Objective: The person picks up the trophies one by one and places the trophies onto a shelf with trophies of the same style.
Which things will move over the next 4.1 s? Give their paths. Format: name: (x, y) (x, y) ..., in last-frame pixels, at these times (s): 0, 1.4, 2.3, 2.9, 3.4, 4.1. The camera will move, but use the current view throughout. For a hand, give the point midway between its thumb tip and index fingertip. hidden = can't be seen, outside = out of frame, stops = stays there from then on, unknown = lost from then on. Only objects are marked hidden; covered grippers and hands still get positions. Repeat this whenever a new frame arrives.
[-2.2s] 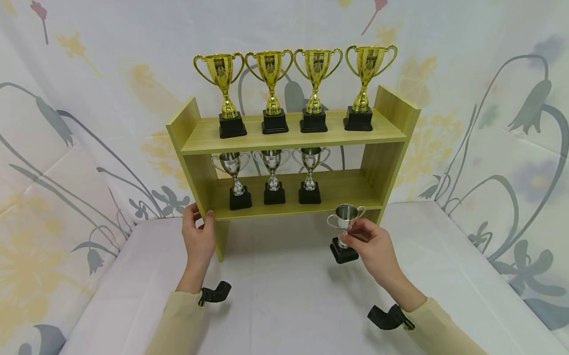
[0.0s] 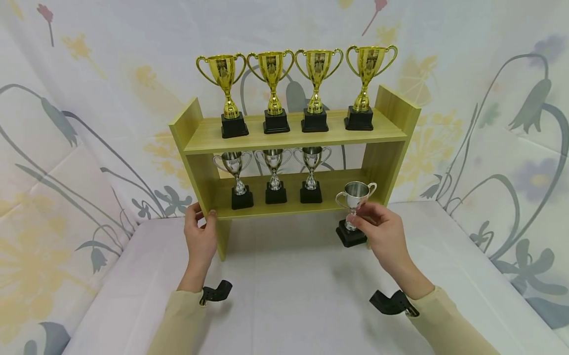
small silver trophy with black base: (353, 214) (362, 198) (359, 189) (356, 185) stops
right hand: (353, 213) (361, 196) (357, 189) (355, 187) stops

